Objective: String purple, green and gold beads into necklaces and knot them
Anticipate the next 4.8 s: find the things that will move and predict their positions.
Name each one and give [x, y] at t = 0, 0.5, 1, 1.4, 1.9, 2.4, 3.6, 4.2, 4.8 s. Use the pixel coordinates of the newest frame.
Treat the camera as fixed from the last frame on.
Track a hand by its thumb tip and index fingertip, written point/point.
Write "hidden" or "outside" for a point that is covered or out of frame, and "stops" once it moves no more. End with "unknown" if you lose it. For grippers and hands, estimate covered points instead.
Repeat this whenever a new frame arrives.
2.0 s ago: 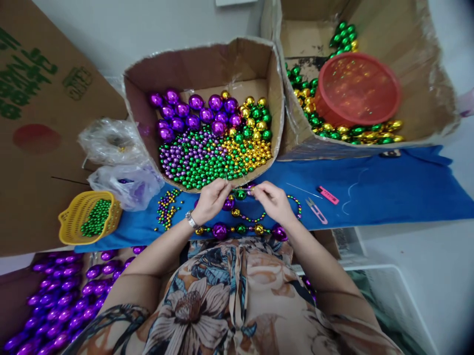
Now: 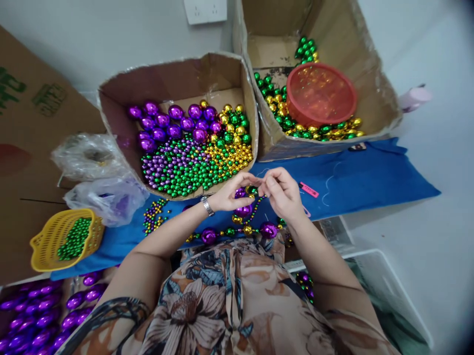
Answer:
purple, green and gold bead necklace: [241, 212] [252, 219] [260, 216] [257, 214] [258, 214] [258, 212] [261, 212] [261, 211] [265, 200]
pink thread snips: [306, 211] [306, 211] [297, 201] [292, 197] [271, 195] [294, 192] hidden hidden [298, 202]
pink lighter: [309, 189] [309, 189] [309, 189] [309, 189] [309, 189] [309, 189] [277, 186] [274, 188] [308, 195]
left hand: [253, 203]/[258, 182] [253, 213]/[263, 202] [255, 208]/[265, 198] [258, 205]/[267, 188] [261, 206]/[272, 187] [257, 202]/[264, 179] [264, 202]/[269, 173] [264, 202]/[270, 173] [271, 179]/[270, 139]
right hand: [267, 178]/[264, 181] [283, 163]/[281, 169] [297, 205]/[297, 199] [295, 202]/[287, 198] [273, 200]/[265, 202] [292, 196]/[290, 193] [268, 186]/[274, 190] [265, 188]/[271, 189] [303, 196]/[305, 194]

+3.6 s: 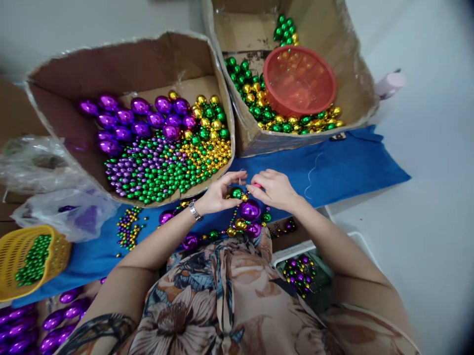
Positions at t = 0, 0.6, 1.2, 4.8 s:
pink lighter: [257, 185] [254, 187] [291, 189] [300, 235]
left hand: [243, 204]/[247, 173] [242, 204]/[247, 173] [245, 182]/[240, 138] [131, 214]/[154, 227]
right hand: [247, 187]/[255, 189] [244, 189]/[252, 188] [286, 191]/[289, 188] [347, 278]/[347, 280]

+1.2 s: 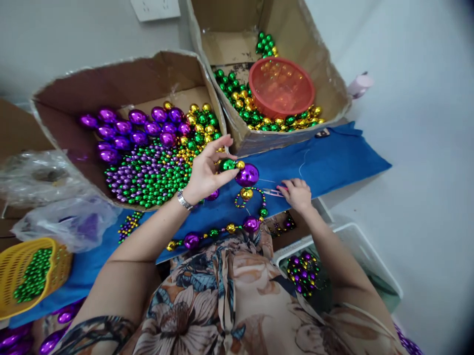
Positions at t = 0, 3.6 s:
pink lighter: [284, 184] [290, 215]
left hand: [239, 175]/[231, 136] [139, 204]/[159, 219]
right hand: [280, 187]/[282, 184] [346, 266]/[346, 268]

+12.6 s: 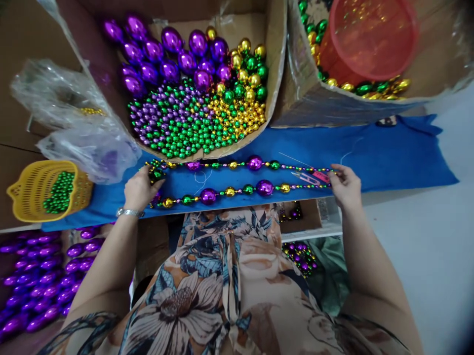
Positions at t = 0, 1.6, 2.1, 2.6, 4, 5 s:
purple, green and gold bead necklace: [237, 179] [246, 173] [228, 173] [231, 182] [224, 191] [223, 187]
left hand: [165, 180]/[152, 167] [218, 181]/[215, 167] unknown
right hand: [327, 173]/[329, 166] [307, 191]/[305, 181] [412, 186]/[389, 173] [318, 169]/[314, 167] [298, 166]/[298, 167] [291, 171]/[293, 162]

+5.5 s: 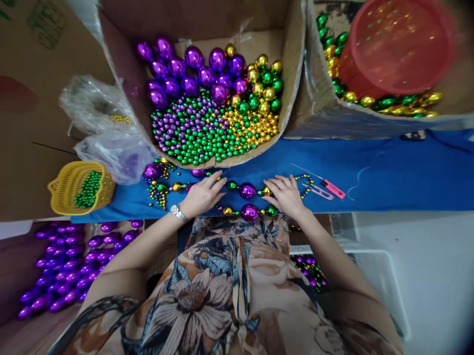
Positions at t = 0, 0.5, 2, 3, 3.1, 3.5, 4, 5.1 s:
long beading needle: [306, 171] [306, 171] [322, 176] [322, 157] [303, 160] [291, 183] [291, 188] [290, 189]
long white thread: [358, 177] [358, 177] [372, 174] [441, 167] [427, 164] [393, 164] stops
left hand: [224, 195]/[226, 182] [221, 194]/[223, 182] [313, 173]/[309, 176] [312, 163]/[315, 161] [303, 165]/[302, 164] [290, 188]/[286, 187] [295, 197]/[289, 195] [294, 199]/[289, 198]
right hand: [264, 197]/[264, 182] [265, 193]/[269, 180] [354, 198]/[353, 196] [334, 187]/[342, 170] [326, 184]/[330, 169] [308, 183]/[305, 181] [304, 186]/[303, 183] [301, 187]/[301, 184]

